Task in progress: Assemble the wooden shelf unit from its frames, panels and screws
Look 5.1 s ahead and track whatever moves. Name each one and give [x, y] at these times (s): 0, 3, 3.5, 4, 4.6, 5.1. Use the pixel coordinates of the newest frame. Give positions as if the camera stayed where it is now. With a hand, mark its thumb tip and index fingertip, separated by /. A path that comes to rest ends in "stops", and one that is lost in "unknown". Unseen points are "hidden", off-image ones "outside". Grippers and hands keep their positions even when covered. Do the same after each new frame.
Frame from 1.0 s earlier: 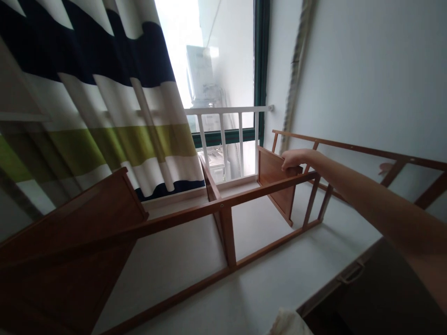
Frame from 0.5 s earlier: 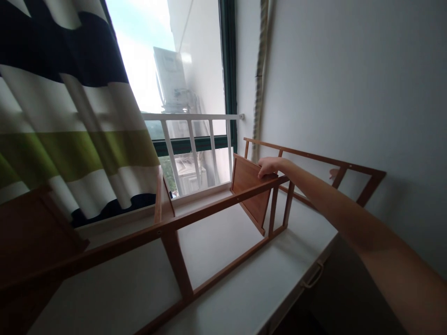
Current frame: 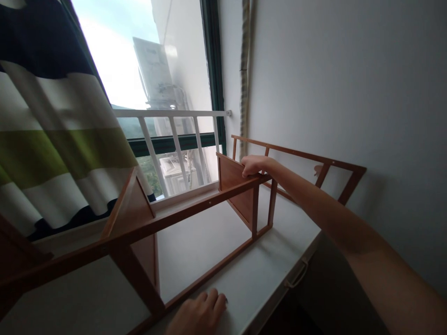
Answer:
wooden shelf panel: [236, 189] [255, 181] [253, 181] [250, 181] [258, 183] [260, 187]
metal screw: hidden [260, 271] [260, 271] [236, 288] [261, 216] [273, 182]

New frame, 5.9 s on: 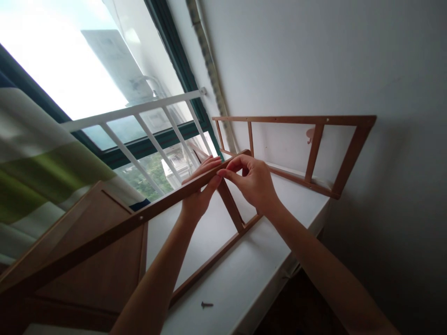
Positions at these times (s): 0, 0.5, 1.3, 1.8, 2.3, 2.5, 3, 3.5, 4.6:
wooden shelf panel: [212, 177] [201, 174] [193, 179] [189, 183] [184, 182] stops
small metal hex key: hidden hidden hidden [252, 226] [243, 185] [229, 173] [224, 175] [221, 177] [223, 183]
right hand: [221, 169]/[227, 171] [221, 174]/[224, 176] [248, 190]/[243, 178] [257, 229]/[255, 226] [244, 189]/[248, 184] [232, 180]/[235, 176] [226, 180]/[231, 177] [225, 183]/[224, 175] [229, 189]/[223, 176]

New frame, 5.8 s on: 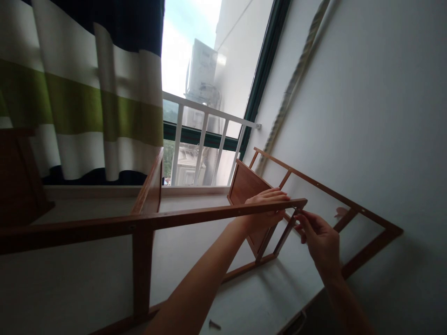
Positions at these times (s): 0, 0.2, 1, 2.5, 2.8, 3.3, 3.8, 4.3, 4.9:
small metal hex key: [296, 213] [290, 217] [304, 197] [288, 216] [292, 211] [298, 208] [286, 219] [300, 198] [285, 221]
right hand: [300, 216]/[300, 212] [292, 222]/[290, 224] [292, 203]/[298, 226] [280, 229]/[286, 236] [281, 220]/[290, 235] [300, 202]/[310, 228] [284, 225]/[292, 235] [298, 203]/[311, 202] [287, 230]/[286, 230]

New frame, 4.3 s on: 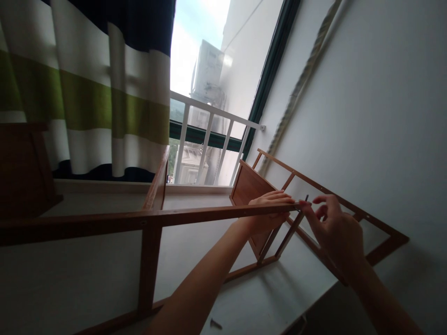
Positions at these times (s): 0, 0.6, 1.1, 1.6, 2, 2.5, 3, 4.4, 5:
small metal hex key: [305, 201] [288, 223] [293, 211] [303, 213] [296, 225] [288, 226] [291, 216] [301, 207] [302, 207]
right hand: [303, 205]/[316, 205] [290, 233]/[289, 232] [293, 227]/[285, 212] [306, 224]/[302, 217] [301, 231]/[303, 231] [289, 235]/[288, 230] [290, 223]/[296, 216] [307, 193]/[303, 191] [308, 195]/[300, 198]

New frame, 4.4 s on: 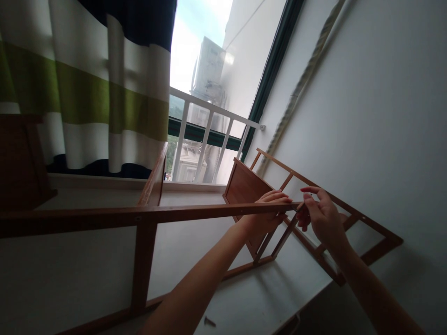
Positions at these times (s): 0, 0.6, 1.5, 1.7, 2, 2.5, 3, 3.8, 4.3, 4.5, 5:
wooden shelf panel: [248, 194] [249, 193] [249, 194] [249, 196] [250, 198] [253, 205] stops
metal screw: [210, 322] [210, 322] [210, 322] [210, 322] [210, 322] [223, 309] [277, 267] [268, 254] [270, 252] [270, 254] [276, 266]
small metal hex key: [298, 207] [299, 207] [297, 254] hidden hidden hidden hidden hidden hidden hidden hidden
left hand: [288, 215]/[294, 204] [288, 216]/[294, 204] [287, 216]/[294, 203] [287, 217]/[293, 202] [286, 220]/[287, 193] [258, 243]/[255, 217] [253, 273]/[249, 263] [253, 266]/[255, 262] [254, 266]/[259, 261] [255, 266]/[258, 261] [262, 268]/[260, 260]
right hand: [304, 193]/[301, 191] [306, 195]/[297, 198] [298, 238]/[296, 252] [266, 306]/[249, 294] [215, 330]/[210, 302] [229, 309]/[221, 309] [279, 271]/[271, 264] [269, 253]/[264, 250] [269, 251]/[265, 247] [269, 250]/[265, 246] [273, 264]/[270, 262]

